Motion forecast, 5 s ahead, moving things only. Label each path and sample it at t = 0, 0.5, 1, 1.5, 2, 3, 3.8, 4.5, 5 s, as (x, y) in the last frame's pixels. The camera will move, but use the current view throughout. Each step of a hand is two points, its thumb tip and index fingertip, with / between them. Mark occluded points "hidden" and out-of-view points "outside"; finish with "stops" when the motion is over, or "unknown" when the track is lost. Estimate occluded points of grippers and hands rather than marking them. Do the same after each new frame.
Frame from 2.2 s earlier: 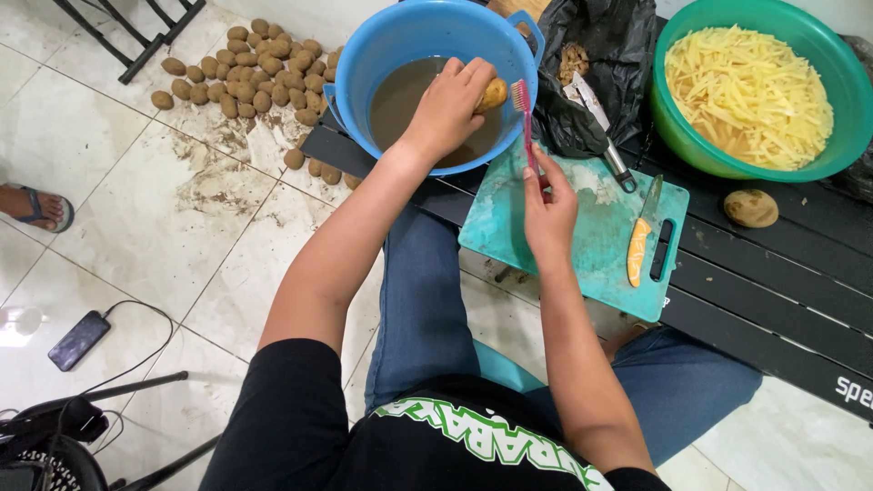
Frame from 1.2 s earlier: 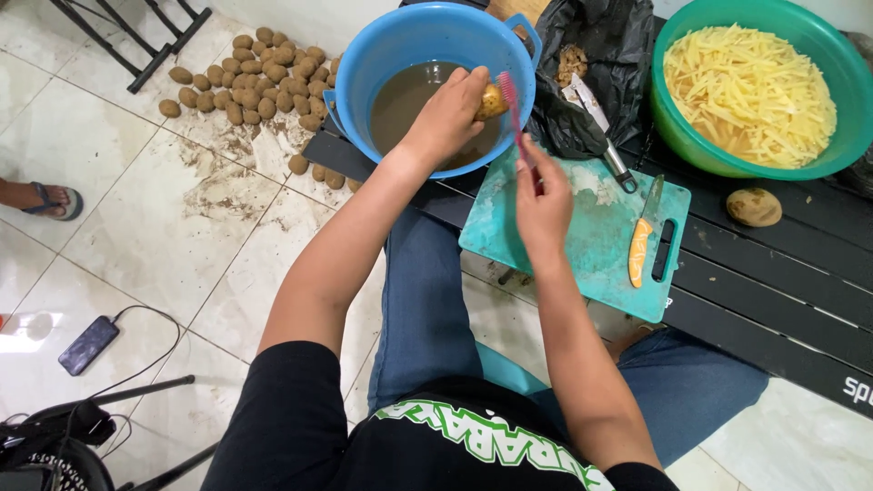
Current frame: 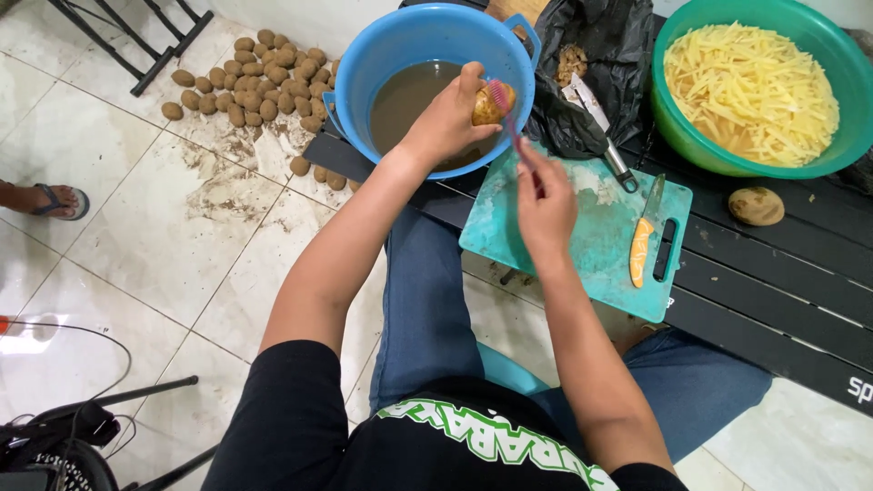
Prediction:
yellow-brown potato: (492, 104) (491, 101) (481, 89) (481, 99) (483, 99) stops
pink toothbrush: (514, 134) (542, 115) (514, 127) (511, 126) (517, 130) (507, 141) (515, 134) stops
left hand: (499, 132)/(485, 78) (498, 125)/(496, 83) (482, 107)/(492, 60) (492, 124)/(496, 84) (491, 129)/(493, 74) (493, 130)/(489, 74) (492, 132)/(492, 72) (490, 134)/(491, 66) (490, 130)/(484, 67)
right hand: (523, 168)/(523, 140) (542, 155)/(549, 129) (521, 163)/(524, 137) (519, 158)/(521, 136) (530, 158)/(530, 138) (520, 168)/(520, 148) (527, 161)/(527, 142) stops

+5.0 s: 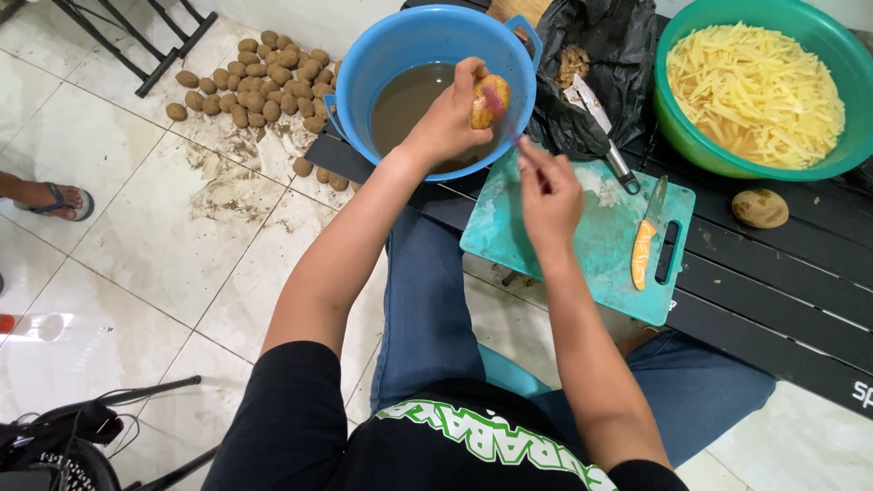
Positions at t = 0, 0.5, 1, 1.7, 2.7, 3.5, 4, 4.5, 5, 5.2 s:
yellow-brown potato: (490, 101) (486, 96) (468, 139) (448, 70) (458, 87) (455, 93) (465, 104) stops
pink toothbrush: (517, 135) (537, 133) (519, 120) (486, 116) (529, 99) (489, 133) (492, 119) (484, 130) (494, 134) (491, 120)
left hand: (490, 132)/(484, 68) (487, 125)/(486, 78) (477, 158)/(459, 127) (443, 57)/(438, 75) (437, 43)/(443, 37) (446, 59)/(459, 82) (463, 70)/(472, 94) (457, 67)/(466, 90) (459, 66)/(470, 91) (462, 66)/(475, 92)
right hand: (522, 161)/(525, 141) (542, 160)/(547, 142) (531, 145)/(524, 121) (504, 117)/(499, 123) (540, 128)/(540, 119) (504, 160)/(495, 141) (509, 151)/(503, 130) (501, 160)/(494, 139) (511, 164)/(504, 143) (509, 153)/(501, 133)

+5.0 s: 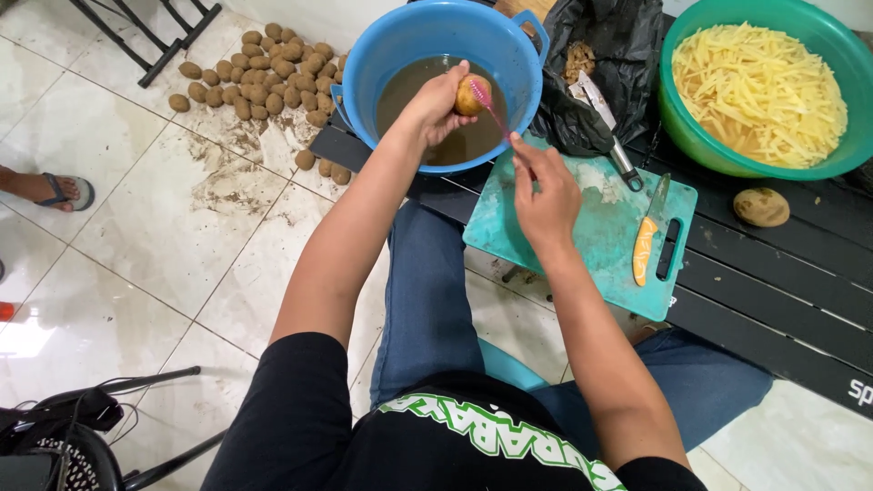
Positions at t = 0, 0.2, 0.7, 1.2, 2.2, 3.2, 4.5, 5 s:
yellow-brown potato: (472, 95) (473, 96) (470, 92) (474, 94) (462, 81) (454, 84) (475, 105) (476, 104)
pink toothbrush: (503, 128) (501, 114) (492, 134) (494, 131) (539, 118) (490, 139) (516, 121) (511, 140)
left hand: (469, 60)/(478, 86) (472, 60)/(483, 87) (465, 66)/(469, 90) (472, 67)/(476, 98) (464, 44)/(466, 68) (460, 54)/(470, 74) (475, 46)/(499, 90) (479, 48)/(506, 93)
right hand: (520, 159)/(513, 138) (517, 148)/(510, 128) (512, 159)/(501, 141) (514, 155)/(505, 136) (542, 156)/(549, 130) (496, 172)/(497, 149) (520, 156)/(521, 136) (521, 173)/(520, 152)

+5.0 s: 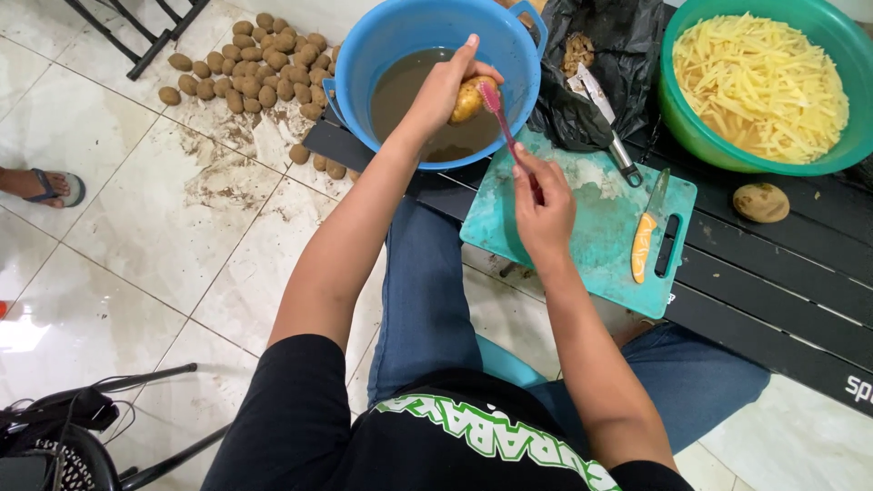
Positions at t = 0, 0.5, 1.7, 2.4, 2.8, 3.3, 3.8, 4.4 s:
yellow-brown potato: (472, 100) (473, 104) (493, 84) (501, 89) stops
pink toothbrush: (509, 136) (514, 137) (521, 130) (540, 118) (538, 113) (521, 120) (524, 120) (550, 112)
left hand: (475, 41)/(503, 88) (471, 43)/(508, 95) (498, 121)/(498, 55) (516, 120)/(511, 61) (506, 109)/(515, 70) (501, 105)/(513, 66) (507, 105)/(496, 52) (502, 106)/(493, 70)
right hand: (518, 170)/(517, 149) (524, 170)/(523, 149) (534, 158)/(535, 134) (549, 150)/(553, 125) (542, 153)/(545, 127) (528, 154)/(531, 131) (531, 152)/(535, 127) (554, 145)/(557, 124)

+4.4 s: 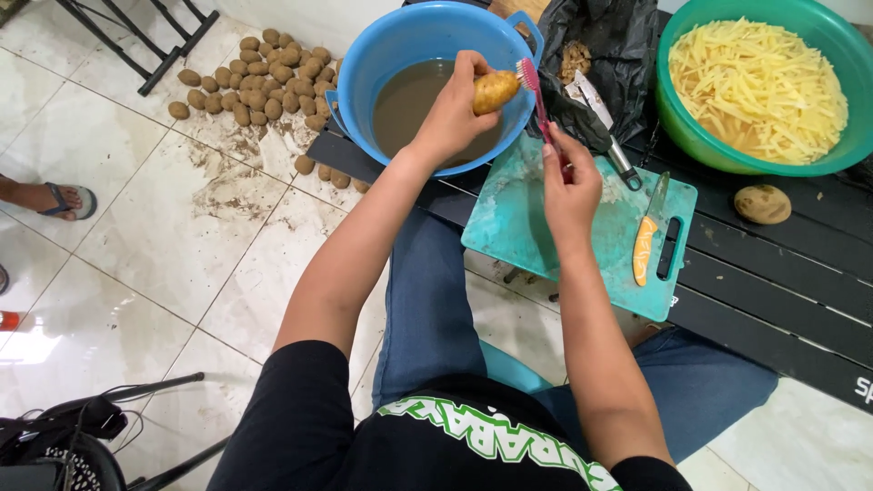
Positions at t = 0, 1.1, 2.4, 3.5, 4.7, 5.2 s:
yellow-brown potato: (495, 91) (496, 87) (491, 80) (502, 81) (466, 88) (468, 83)
pink toothbrush: (543, 116) (509, 135) (545, 99) (560, 109) (508, 112) (488, 133)
left hand: (497, 111)/(487, 77) (487, 105)/(490, 68) (481, 101)/(485, 60) (483, 102)/(500, 59) (461, 71)/(490, 92) (448, 52)/(488, 88)
right hand: (548, 148)/(550, 128) (518, 165)/(517, 145) (549, 129)/(553, 110) (562, 141)/(568, 120) (514, 141)/(515, 120) (496, 158)/(494, 140)

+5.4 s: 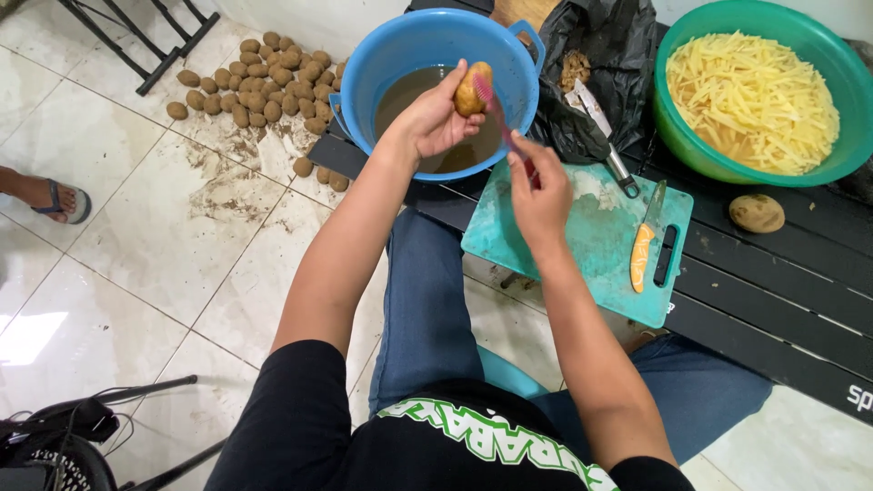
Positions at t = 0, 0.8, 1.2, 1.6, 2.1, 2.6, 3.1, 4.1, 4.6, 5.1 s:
pink toothbrush: (505, 130) (497, 136) (495, 140) (487, 144) (496, 143) (507, 140) (514, 133) (534, 124) (519, 131) (522, 132)
left hand: (468, 60)/(493, 95) (472, 69)/(487, 104) (464, 68)/(482, 102) (460, 70)/(480, 103) (466, 72)/(477, 107) (467, 72)/(483, 107) (469, 75)/(481, 108) (490, 114)/(491, 72) (494, 119)/(499, 79) (499, 110)/(488, 68)
right hand: (513, 156)/(513, 139) (506, 165)/(507, 142) (501, 167)/(504, 144) (497, 171)/(497, 149) (503, 172)/(506, 150) (513, 172)/(516, 152) (517, 164)/(520, 145) (538, 156)/(541, 134) (522, 167)/(525, 146) (526, 167)/(528, 148)

